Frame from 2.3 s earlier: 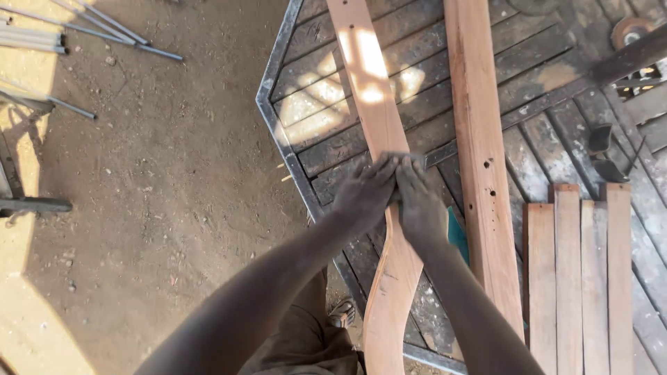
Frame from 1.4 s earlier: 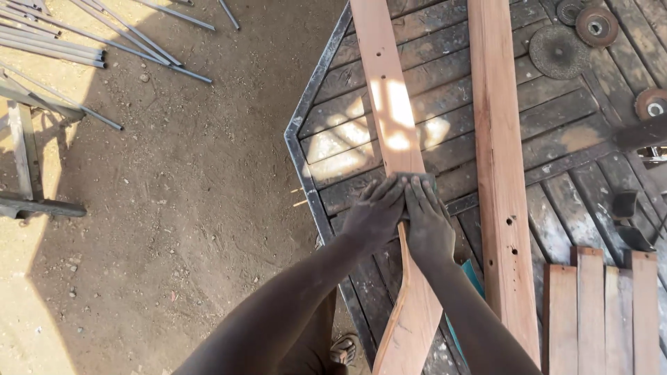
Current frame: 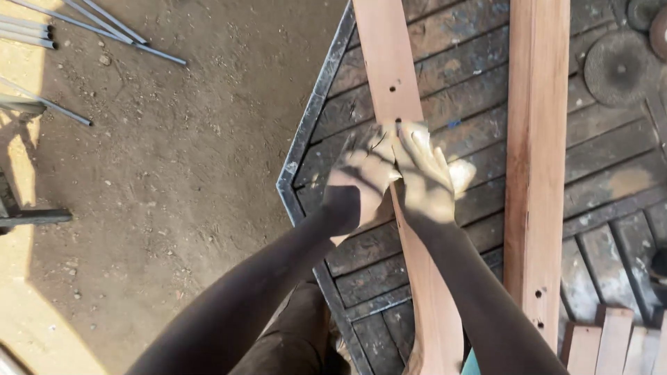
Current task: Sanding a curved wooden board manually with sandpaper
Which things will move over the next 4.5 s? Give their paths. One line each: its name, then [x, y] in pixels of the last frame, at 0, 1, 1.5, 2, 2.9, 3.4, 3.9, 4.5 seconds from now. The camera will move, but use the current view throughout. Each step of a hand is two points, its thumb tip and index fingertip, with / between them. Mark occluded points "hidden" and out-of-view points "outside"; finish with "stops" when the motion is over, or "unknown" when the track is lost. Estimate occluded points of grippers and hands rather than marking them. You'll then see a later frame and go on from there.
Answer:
small folded sandpaper piece: [396, 138] [418, 241] [414, 196] [410, 199] [390, 71] outside [400, 178] [402, 123]
left hand: [378, 210]/[386, 198] [408, 279]/[419, 249] [416, 250]/[429, 221] [399, 229]/[403, 209] [392, 113]/[390, 80] outside [393, 216]/[390, 193] [394, 166]/[403, 137]
right hand: [399, 171]/[389, 139] [418, 267]/[415, 237] [396, 218]/[406, 191] [411, 226]/[405, 204] [393, 110]/[388, 73] outside [400, 215]/[388, 184] [413, 170]/[413, 134]

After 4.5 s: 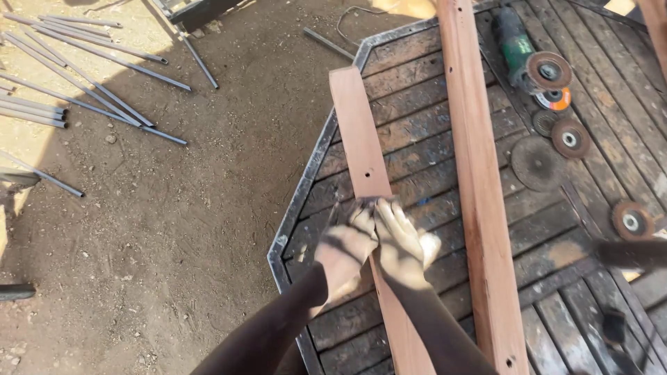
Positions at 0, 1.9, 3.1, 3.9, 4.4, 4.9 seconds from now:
small folded sandpaper piece: [375, 206] [366, 185] [389, 287] outside outside outside
left hand: [371, 242]/[377, 218] [370, 217]/[367, 192] [401, 332]/[392, 303] outside outside outside
right hand: [387, 245]/[386, 215] [374, 209]/[368, 185] [395, 309]/[389, 276] outside outside outside

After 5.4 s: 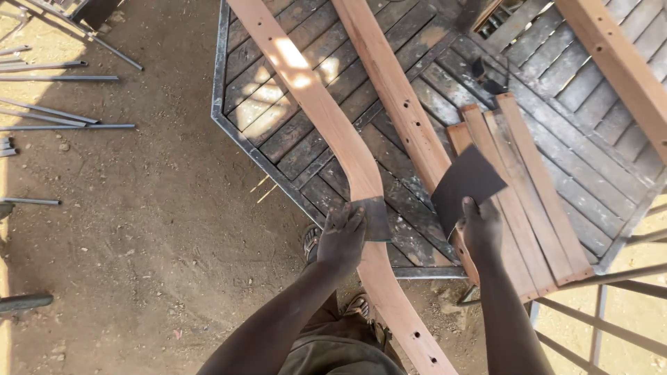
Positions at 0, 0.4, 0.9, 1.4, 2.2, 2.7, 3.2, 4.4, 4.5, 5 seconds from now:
small folded sandpaper piece: [372, 219] [372, 231] [395, 233] [399, 223] [382, 215] [387, 215] [374, 262] [385, 291] [376, 273] [371, 248]
large dark sandpaper sheet with teal back: [467, 187] [573, 147] [544, 172] stops
left hand: [362, 237]/[366, 216] [364, 252]/[367, 232] [386, 240]/[382, 238] [385, 223]/[386, 219] [370, 216]/[371, 212] [375, 217]/[374, 216] [371, 245]/[370, 243] [397, 337]/[387, 299] [390, 314]/[379, 279] [367, 278]/[371, 249]
right hand: [467, 201]/[466, 202] [632, 204]/[631, 201] [436, 270]/[437, 247] [368, 351]/[357, 312] [370, 345]/[358, 314] [374, 319]/[366, 300] [382, 284]/[375, 267] [393, 323]/[380, 298] [386, 304]/[374, 278] [373, 268]/[366, 245]

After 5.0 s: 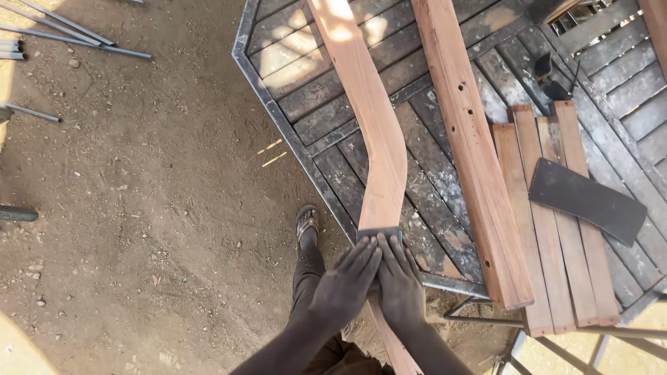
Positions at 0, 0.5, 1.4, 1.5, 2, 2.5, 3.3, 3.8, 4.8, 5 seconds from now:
small folded sandpaper piece: [379, 240] [377, 225] [381, 223] [381, 186] [393, 243] [387, 115] [397, 191] [385, 114] [405, 167] [398, 115]
left hand: [368, 272]/[380, 241] [378, 260]/[381, 227] [376, 255]/[381, 225] [373, 216]/[382, 189] [383, 277]/[396, 247] [391, 144]/[392, 116] [405, 228]/[403, 197] [373, 123]/[378, 111] [357, 128]/[347, 110] [359, 129]/[349, 114]
right hand: [377, 263]/[375, 236] [382, 251]/[373, 225] [384, 251]/[373, 221] [385, 212]/[375, 186] [399, 267]/[391, 241] [384, 141]/[384, 124] [407, 220]/[397, 202] [379, 134]/[381, 126] [394, 162]/[410, 155] [384, 114]/[398, 113]

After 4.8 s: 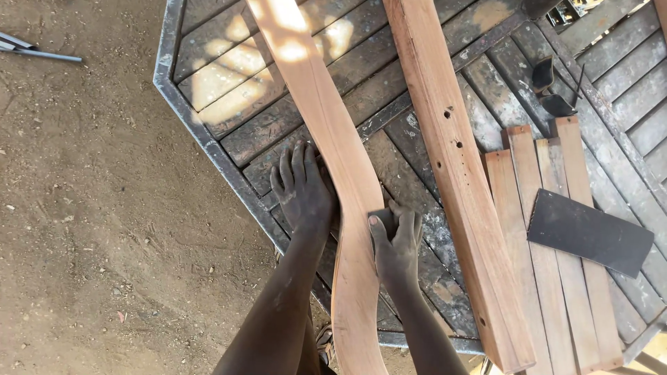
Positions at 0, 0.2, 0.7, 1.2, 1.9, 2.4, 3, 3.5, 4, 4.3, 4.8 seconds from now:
small folded sandpaper piece: [385, 224] [373, 155] [370, 151] [355, 148] [370, 165] [351, 124] [342, 127] [377, 214] [386, 257] [375, 201] [358, 162]
left hand: [324, 171]/[311, 150] [328, 172]/[313, 152] [328, 169]/[316, 150] [321, 166]/[310, 149] [317, 148]/[309, 122] [315, 147]/[305, 120] [315, 150]/[304, 122] [310, 148]/[306, 123] [316, 158]/[307, 119] [312, 150]/[310, 125] [310, 147]/[305, 125]
right hand: [371, 218]/[390, 206] [356, 156]/[374, 151] [357, 154]/[373, 147] [347, 145]/[364, 141] [353, 148]/[370, 150] [331, 111]/[350, 110] [332, 119]/[350, 115] [363, 201]/[382, 200] [375, 248]/[385, 247] [361, 193]/[385, 190] [339, 166]/[371, 159]

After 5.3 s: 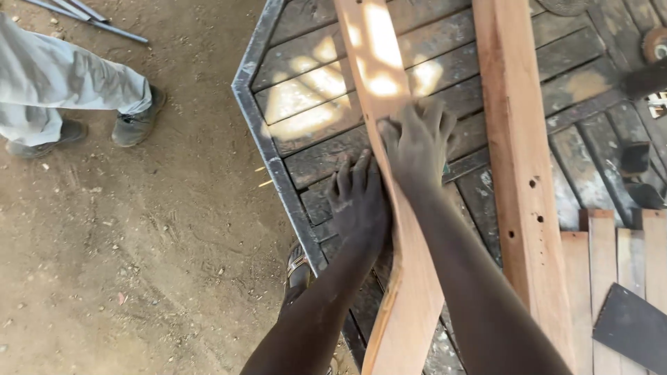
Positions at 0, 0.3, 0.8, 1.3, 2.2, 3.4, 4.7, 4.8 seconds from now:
curved wooden board: [417, 276] [417, 276] [417, 276] [413, 268] [411, 172] stops
small folded sandpaper piece: [406, 123] [424, 244] [429, 364] outside outside outside [416, 168] [410, 201]
left hand: [383, 187]/[375, 158] [381, 185]/[376, 158] [379, 247]/[385, 219] outside [361, 333]/[357, 331] [336, 257]/[307, 253] [349, 261]/[363, 229] [348, 247]/[361, 221]
right hand: [385, 131]/[403, 138] [401, 241]/[415, 241] [415, 362]/[451, 334] outside outside outside/[377, 370] [388, 195]/[386, 173] [385, 219]/[383, 194]

